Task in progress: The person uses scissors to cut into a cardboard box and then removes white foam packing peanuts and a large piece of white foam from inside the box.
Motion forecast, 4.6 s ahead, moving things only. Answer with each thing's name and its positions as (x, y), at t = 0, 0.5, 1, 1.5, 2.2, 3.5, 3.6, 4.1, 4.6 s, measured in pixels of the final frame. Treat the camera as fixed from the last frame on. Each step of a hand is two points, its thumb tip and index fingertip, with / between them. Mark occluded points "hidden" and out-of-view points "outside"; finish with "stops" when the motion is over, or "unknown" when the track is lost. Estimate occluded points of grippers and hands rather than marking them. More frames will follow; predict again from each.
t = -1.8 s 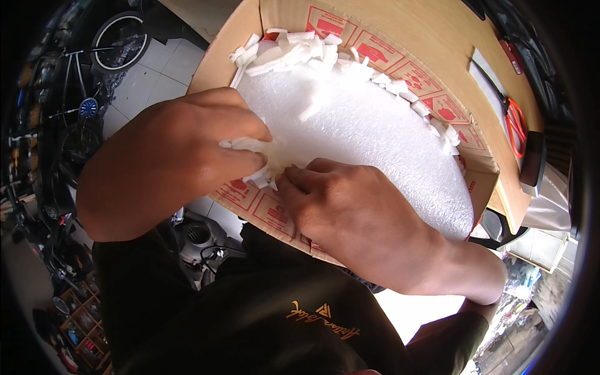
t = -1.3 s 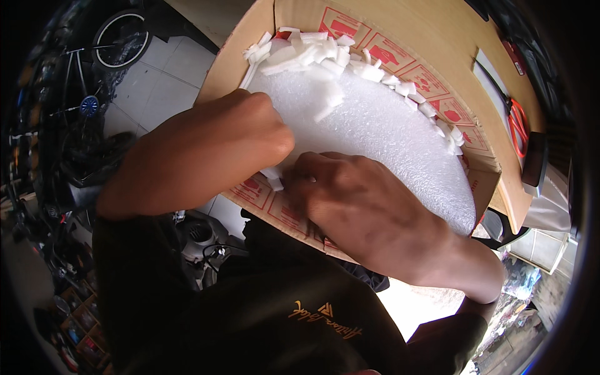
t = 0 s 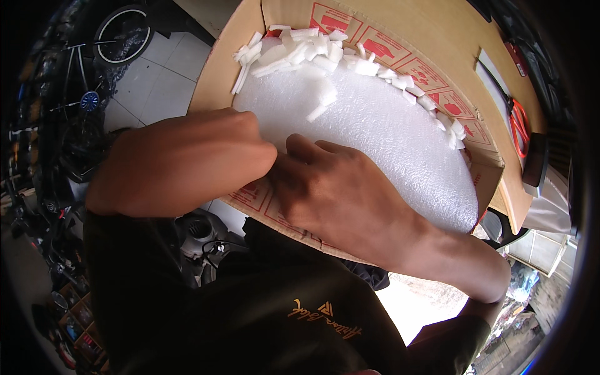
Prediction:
cardboard box with red print: (342, 129) (342, 129) (361, 116) (354, 119) (355, 123) (364, 125) (368, 125) (361, 139) (366, 137)
large white foam bundle: (358, 129) (358, 129) (370, 115) (365, 116) (368, 119) (368, 127) (372, 126) (368, 133) (373, 133)
bunch of white foam scraps: hidden (282, 159) (273, 127) (277, 136) hidden hidden hidden hidden hidden
left hand: (226, 172)/(236, 168) (268, 134)/(266, 131) (256, 103)/outside (271, 115)/(290, 14) (272, 118)/(297, 18) (270, 132)/(277, 19) (272, 129)/(281, 18) (253, 94)/(243, 16) (256, 93)/(246, 16)
right hand: (312, 202)/(305, 187) (332, 185)/(308, 156) (330, 179)/(302, 144) (304, 169)/(298, 152) (308, 175)/(296, 165) (312, 185)/(295, 163) (303, 189)/(291, 167) (386, 219)/(365, 190) (363, 209)/(360, 200)

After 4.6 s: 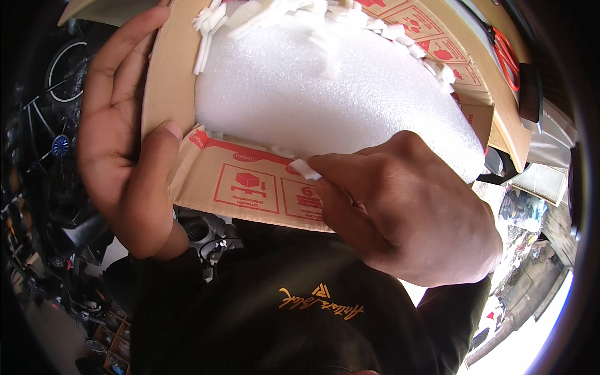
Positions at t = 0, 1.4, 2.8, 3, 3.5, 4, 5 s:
cardboard box with red print: (317, 101) (321, 102) (324, 105) (320, 100) (325, 100) (323, 104) (329, 104)
large white foam bundle: (328, 94) (331, 92) (339, 98) (334, 94) (339, 93) (338, 95) (344, 96)
left hand: (148, 102)/(135, 16) (154, 117)/(132, 16) (133, 112)/(117, 29) (134, 101)/(118, 24) (138, 97)/(122, 17) (121, 107)/(111, 32) (132, 93)/(126, 12)
right hand: (336, 191)/(331, 179) (415, 152)/(382, 141) (412, 225)/(405, 203) (377, 222)/(381, 185) (357, 254)/(373, 180) (373, 267)/(410, 196) (388, 241)/(399, 188)

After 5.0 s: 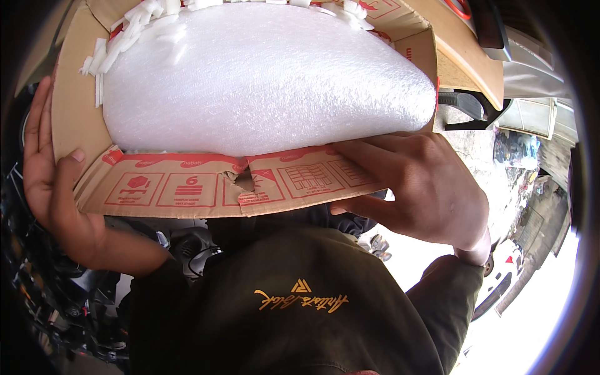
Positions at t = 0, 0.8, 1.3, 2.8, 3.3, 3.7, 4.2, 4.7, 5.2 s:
cardboard box with red print: (248, 92) (247, 92) (245, 89) (238, 92) (245, 99) (241, 93) (242, 100) (232, 98) (239, 97)
large white foam bundle: (261, 79) (259, 80) (257, 77) (250, 79) (258, 86) (253, 80) (255, 86) (242, 83) (252, 84)
left hand: (70, 151)/(49, 86) (67, 146)/(50, 77) (67, 151)/(46, 85) (65, 155)/(46, 94) (67, 154)/(47, 90) (66, 152)/(45, 91) (70, 159)/(47, 92) (68, 157)/(46, 95) (70, 164)/(47, 98)
right hand: (351, 216)/(347, 155) (344, 197)/(330, 143) (328, 230)/(333, 150) (326, 229)/(343, 144) (330, 223)/(336, 163) (330, 211)/(319, 144) (318, 234)/(312, 164) (291, 234)/(270, 154) (318, 247)/(319, 158)

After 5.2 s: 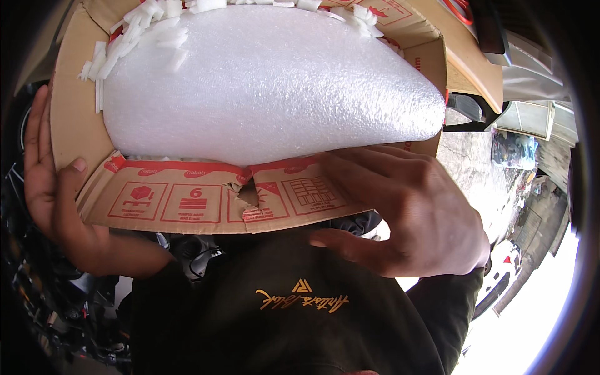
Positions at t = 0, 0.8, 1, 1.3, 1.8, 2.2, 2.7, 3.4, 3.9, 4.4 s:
cardboard box with red print: (251, 96) (232, 103) (226, 98) (217, 89) (199, 81) (189, 88) (178, 89) (228, 81) (232, 92) (241, 116)
large white foam bundle: (264, 82) (246, 101) (240, 97) (231, 88) (203, 93) (172, 140) (167, 116) (229, 95) (242, 102) (258, 115)
pile of white foam scraps: (148, 22) (148, 22) (148, 22) (148, 22) (148, 22) (156, 24) (153, 21) (103, 45) (105, 59) (129, 45)
left hand: (71, 159)/(49, 88) (90, 160)/(60, 68) (96, 164)/(62, 67) (110, 175)/(65, 73) (106, 183)/(64, 76) (117, 184)/(77, 67) (111, 178)/(68, 66) (118, 183)/(76, 77) (111, 159)/(109, 134) (90, 108)/(95, 69)
right hand: (330, 248)/(332, 160) (343, 258)/(340, 184) (279, 258)/(244, 176) (207, 244)/(187, 169) (186, 149)/(159, 72) (157, 66)/(190, 42) (186, 39)/(179, 31) outside (160, 12)/outside (159, 18)/(138, 0)

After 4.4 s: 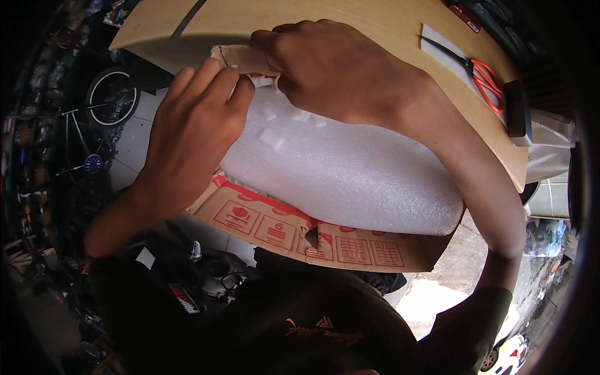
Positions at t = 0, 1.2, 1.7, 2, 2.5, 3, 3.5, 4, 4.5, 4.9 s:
cardboard box with red print: (328, 164) (321, 174) (319, 173) (320, 170) (317, 171) (312, 174) (316, 174) (312, 180) (309, 169) (311, 169)
large white foam bundle: (339, 167) (332, 173) (332, 174) (332, 171) (329, 172) (324, 177) (327, 174) (325, 180) (324, 170) (326, 170)
pile of white foam scraps: (262, 82) (288, 98) (285, 100) (287, 95) (281, 98) (287, 101) (284, 100) (289, 110) stops
left hand: (218, 112)/(235, 87) (234, 87)/(234, 89) (217, 128)/(233, 98) (228, 112)/(241, 94) (226, 115)/(238, 99) (238, 88)/(240, 90) (222, 132)/(242, 114) (229, 116)/(249, 104) (240, 212)/(247, 170) (262, 211)/(263, 152)
right hand: (290, 74)/(273, 50) (315, 86)/(279, 60) (323, 87)/(284, 64) (320, 88)/(292, 58) (323, 90)/(295, 69) (310, 92)/(291, 66) (331, 93)/(301, 72) (321, 100)/(295, 79) (323, 90)/(312, 75) (315, 89)/(306, 67)

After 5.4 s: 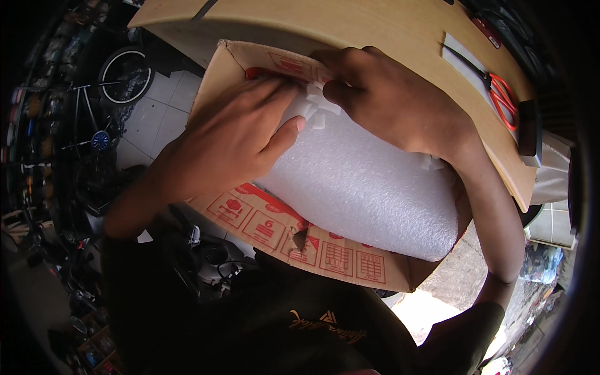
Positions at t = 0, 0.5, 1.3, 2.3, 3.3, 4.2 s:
large white foam bundle: (341, 169) (343, 172) (346, 167) (345, 175) (347, 173) (352, 180)
pile of white foam scraps: (314, 101) (316, 103) (334, 92) (327, 97) hidden hidden
left hand: (299, 121)/(297, 87) (297, 128)/(292, 95) (301, 145)/(328, 105) (293, 89)/(300, 80) (326, 154)/(336, 108) (358, 164)/(372, 122)
right hand: (329, 87)/(321, 67) (322, 92)/(318, 69) (309, 70)/(307, 70) (329, 86)/(296, 68) (336, 95)/(302, 63) (282, 68)/(296, 77)

